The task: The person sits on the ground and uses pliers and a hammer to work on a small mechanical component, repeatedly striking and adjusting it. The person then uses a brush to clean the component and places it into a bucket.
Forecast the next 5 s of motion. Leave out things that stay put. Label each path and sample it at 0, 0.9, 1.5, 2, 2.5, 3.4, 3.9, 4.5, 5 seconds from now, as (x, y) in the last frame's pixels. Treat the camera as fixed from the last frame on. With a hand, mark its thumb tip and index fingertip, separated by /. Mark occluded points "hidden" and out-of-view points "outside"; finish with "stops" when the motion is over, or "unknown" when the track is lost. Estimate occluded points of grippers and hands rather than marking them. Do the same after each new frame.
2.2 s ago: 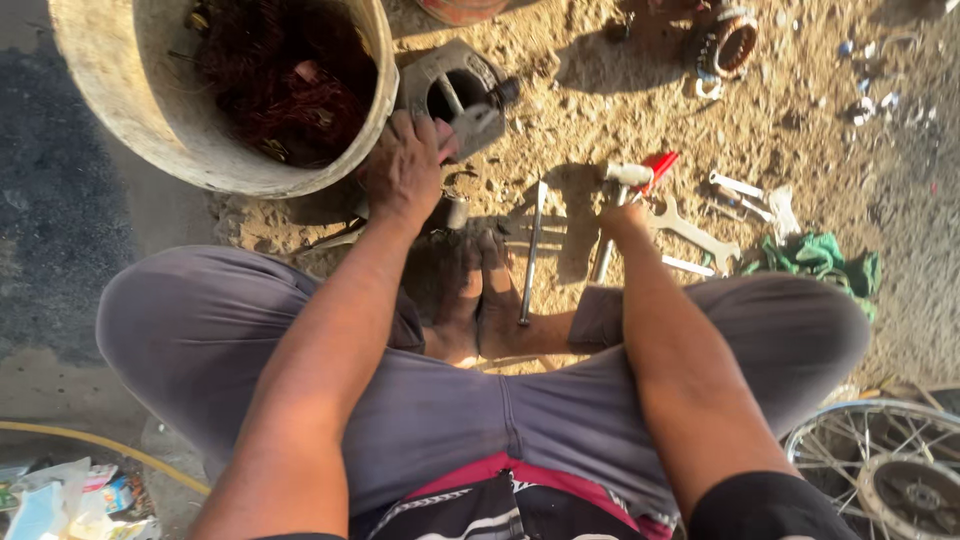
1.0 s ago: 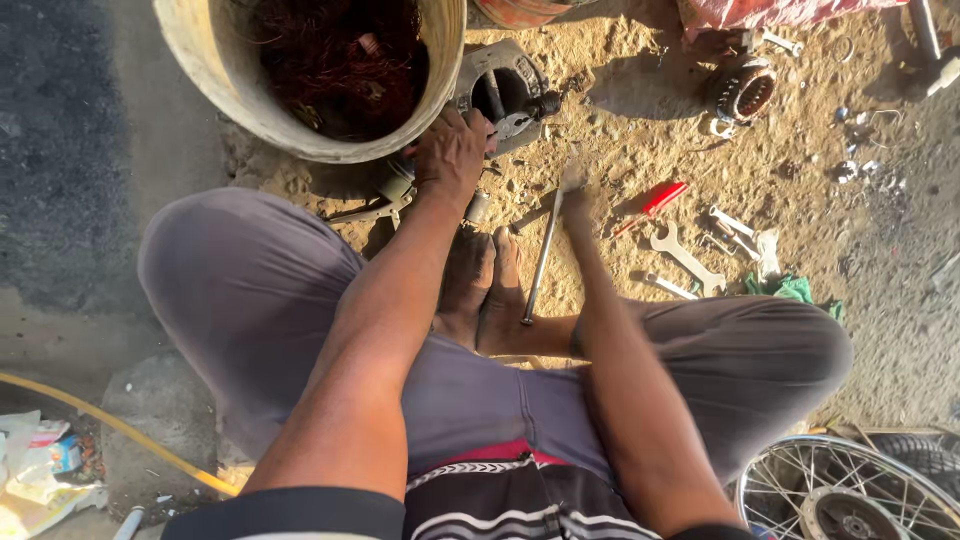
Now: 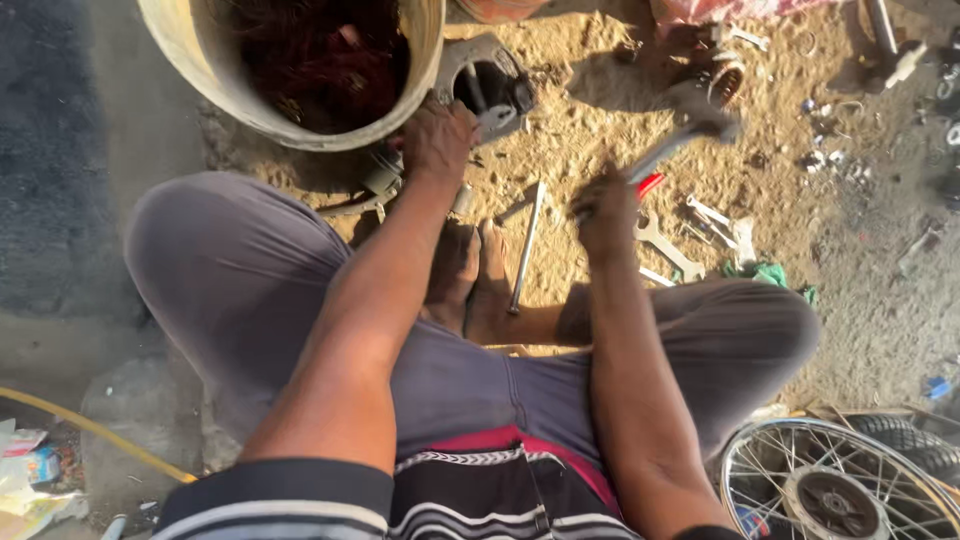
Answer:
metal-handled hammer: (665, 147) (542, 144) (890, 179) (584, 154) (617, 154) (704, 155) (909, 131) (636, 185) (620, 198)
pliers with pinkish-red handles: (477, 127) (453, 124) (478, 130) (475, 131) (479, 131) (475, 122) (476, 135) (476, 131) (506, 185)
small copper-wound coil component: (521, 96) (498, 73) (539, 105) (532, 107) (538, 86) (537, 88) (541, 81) (543, 80) (583, 185)
left hand: (446, 135)/(440, 118) (458, 140)/(438, 142) (478, 127)/(447, 130) (446, 119)/(428, 131) (466, 157)/(454, 148) (465, 123)/(439, 115) (478, 166)/(455, 150) (468, 151)/(449, 143) (515, 187)/(497, 164)
right hand: (612, 153)/(604, 153) (525, 171)/(528, 185) (770, 158)/(761, 174) (538, 183)/(541, 193) (840, 93)/(804, 107) (632, 121)/(634, 134) (779, 130)/(778, 134) (585, 179)/(584, 184) (539, 204)/(562, 159)

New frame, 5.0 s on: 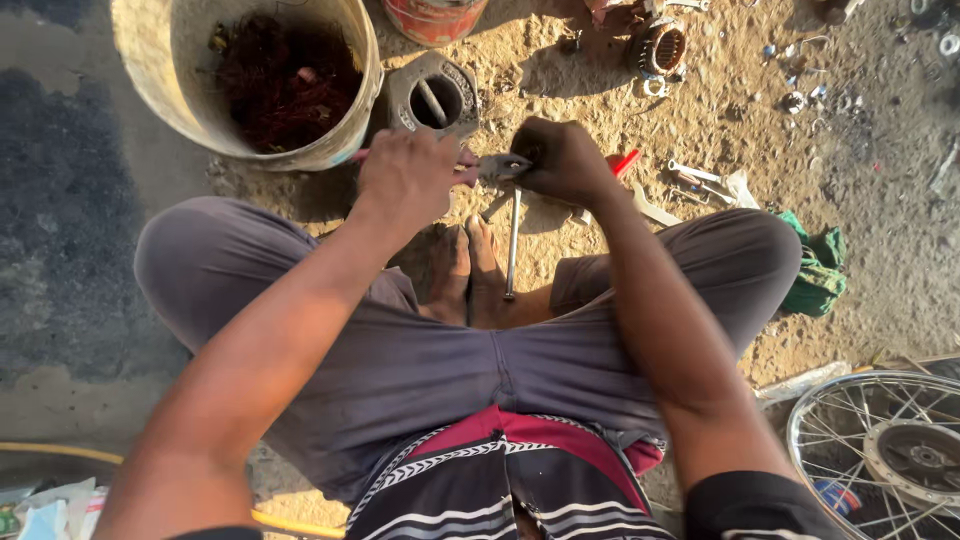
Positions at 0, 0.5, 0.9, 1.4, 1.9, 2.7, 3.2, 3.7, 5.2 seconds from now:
metal-handled hammer: (572, 166) (548, 180) stops
pliers with pinkish-red handles: (462, 170) (471, 212) (454, 203) (450, 219) (453, 239) (455, 197) (476, 175) stops
small copper-wound coil component: (533, 154) (536, 182) (530, 154) (515, 199) (596, 154) (576, 136) (570, 124) (602, 133) (464, 148)
tangled bundle of copper wire: hidden hidden hidden hidden hidden (507, 198) (475, 182) (461, 225) hidden
left hand: (469, 169)/(450, 153) (470, 221)/(454, 211) (448, 219)/(435, 205) (445, 230)/(430, 215) (472, 272)/(456, 253) (443, 221)/(433, 212) (499, 203)/(491, 181) (494, 183)/(493, 203) (477, 170)/(480, 128)
right hand: (499, 181)/(509, 137) (522, 167)/(534, 173) (542, 146)/(553, 154) (488, 209)/(492, 163) (556, 137)/(573, 149) (574, 123)/(574, 112) (591, 87)/(571, 91) (607, 88)/(595, 109) (486, 223)/(485, 194)

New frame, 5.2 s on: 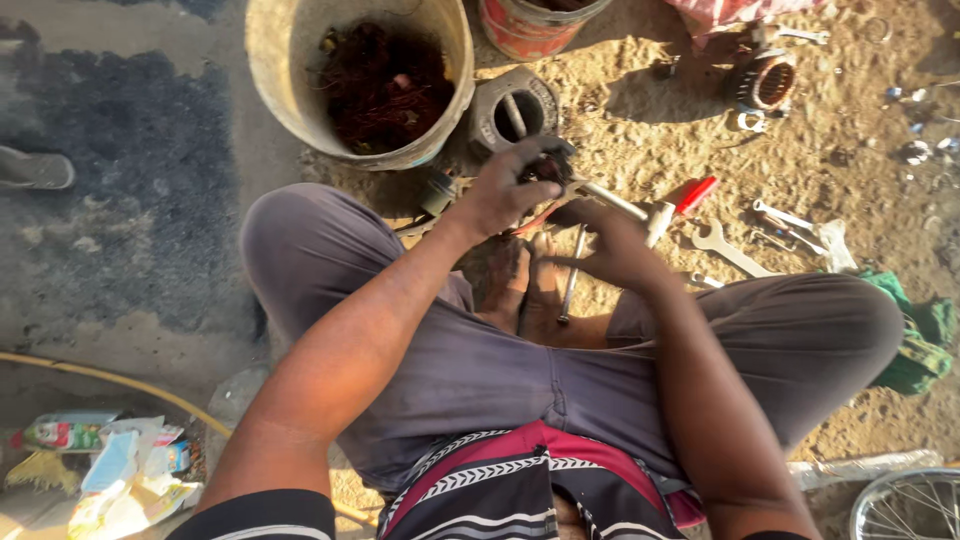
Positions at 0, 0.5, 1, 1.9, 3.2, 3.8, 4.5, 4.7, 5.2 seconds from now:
pliers with pinkish-red handles: (540, 214) (540, 214) (540, 214) (631, 140) (587, 305) (628, 315) (895, 461) (819, 416) outside
small copper-wound coil component: (546, 168) (558, 188) (537, 161) (543, 184) (551, 231) (575, 240) (787, 319) (731, 296) (753, 401)
tangled bundle of copper wire: hidden hidden hidden hidden (437, 212) (437, 212) (437, 212) (451, 222) (472, 236)
left hand: (556, 192)/(566, 150) (571, 218)/(566, 168) (570, 185)/(548, 160) (569, 214)/(545, 185) (572, 211)/(562, 212) (597, 218)/(560, 214) (524, 204)/(524, 171) (570, 233)/(565, 154) (520, 114)/(516, 98)
right hand: (555, 244)/(559, 215) (581, 190)/(581, 195) (609, 171)/(604, 182) (632, 130)/(606, 140) (630, 351)/(624, 376) (666, 380)/(663, 400) outside/(926, 530) (845, 497)/(867, 511) outside

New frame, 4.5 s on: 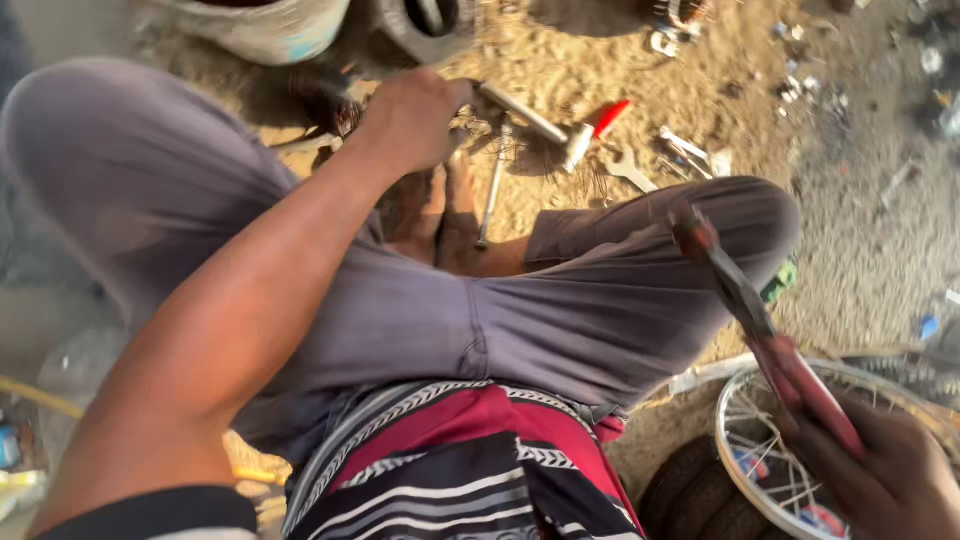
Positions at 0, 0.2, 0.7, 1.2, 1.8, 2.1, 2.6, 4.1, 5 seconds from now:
metal-handled hammer: (537, 121) (537, 121) (537, 121) (537, 121) (537, 121) (537, 121) (537, 121) (540, 125) outside
pliers with pinkish-red handles: (775, 348) (721, 315) (766, 420) (803, 347) (773, 380) (785, 339) (807, 263) (415, 72) (430, 60)
small copper-wound coil component: (691, 233) (647, 211) (665, 308) (717, 225) (672, 267) (711, 217) (793, 114) (446, 41) (469, 23)
tangled bundle of copper wire: (342, 114) (357, 128) (378, 148) (418, 147) (418, 147) (418, 147) hidden hidden hidden
left hand: (438, 112)/(437, 72) (492, 140)/(487, 43) outside (637, 184)/(703, 137) outside (438, 58)/(441, 45) (425, 88)/(423, 85) (424, 91)/(410, 62) (427, 92)/(413, 72)
right hand: (793, 426)/(789, 402) (735, 383)/(750, 393) (762, 436)/(773, 432) (807, 418)/(811, 404) (794, 456)/(805, 417) (869, 459)/(874, 448) (764, 323)/(751, 328) (527, 67)/(521, 91) outside

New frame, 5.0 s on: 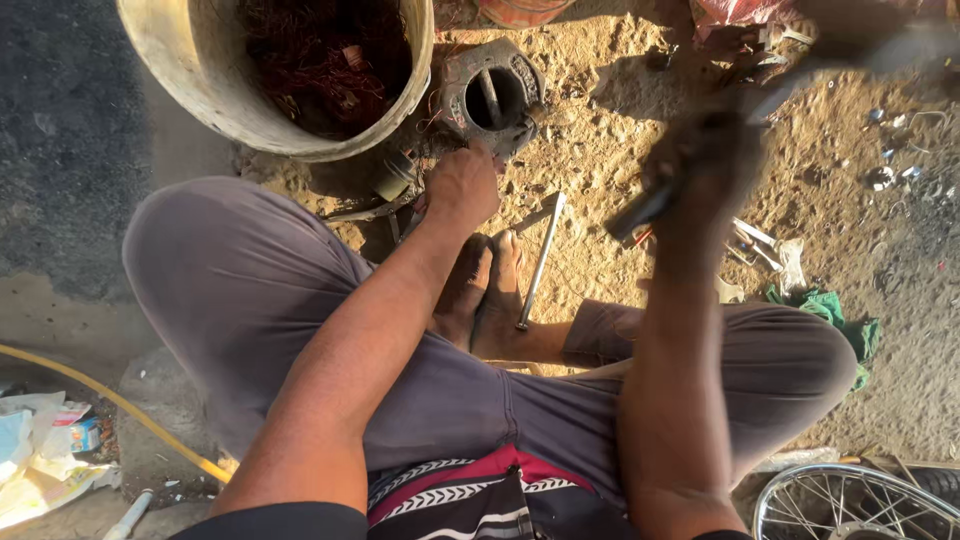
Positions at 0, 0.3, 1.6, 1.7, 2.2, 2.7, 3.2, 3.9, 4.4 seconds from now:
metal-handled hammer: (758, 108) (609, 172) (615, 150) (545, 173) (612, 162) (594, 184) (579, 203) stops
pliers with pinkish-red handles: (489, 156) (492, 154) (491, 160) (489, 164) (506, 160) (491, 164) (496, 171) (533, 163) (528, 167)
small copper-wound coil component: (533, 117) (537, 117) (527, 127) (526, 134) (548, 142) (524, 132) (536, 144) (619, 126) (587, 114)
left hand: (484, 178)/(473, 158) (485, 174)/(471, 161) (485, 185)/(479, 185) (490, 183)/(481, 181) (506, 185)/(499, 179) (503, 180)/(492, 171) (494, 185)/(493, 176) (545, 189)/(546, 181) (548, 187)/(535, 178)
right hand: (741, 117)/(701, 123) (608, 142)/(594, 149) (553, 144)/(562, 177) (525, 167)/(536, 188) (565, 161)/(578, 179) (583, 194)/(599, 189) (494, 191)/(514, 158) (639, 98)/(633, 95) (602, 97)/(593, 95)

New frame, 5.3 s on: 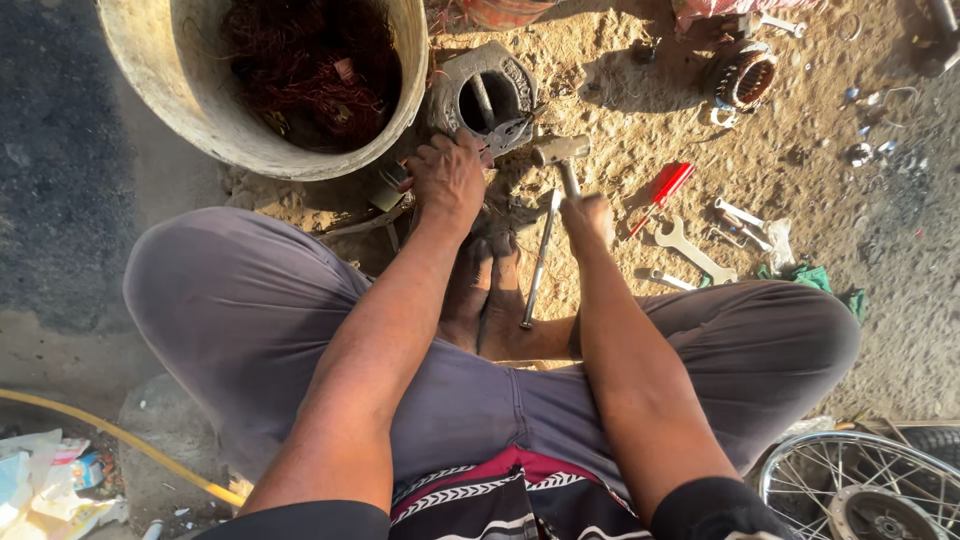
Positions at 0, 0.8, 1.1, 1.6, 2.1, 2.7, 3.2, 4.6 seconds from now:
metal-handled hammer: (569, 179) (612, 131) (598, 118) (587, 171) (603, 225) (617, 191) stops
pliers with pinkish-red handles: (485, 152) (481, 144) (480, 145) (524, 170) (438, 116) (595, 225) (564, 188) (564, 188)
small copper-wound coil component: (537, 112) (525, 103) (523, 102) (578, 157) (314, 53) (299, 77) stops
tangled bundle of copper wire: hidden hidden hidden hidden (448, 244) (448, 244) (448, 236) (511, 358)
left hand: (482, 151)/(454, 141) (467, 149)/(445, 144) (460, 148)/(443, 143) (505, 200)/(508, 186) (482, 149)/(495, 123) (459, 193)/(467, 171) (477, 213)/(442, 187) (475, 353)/(487, 293)
right hand: (557, 195)/(568, 204) (582, 141)/(579, 174) (568, 121)/(567, 149) (584, 170)/(595, 177) (592, 157)/(591, 154) (559, 184)/(573, 178) (579, 190)/(585, 183) (710, 235)/(745, 208)

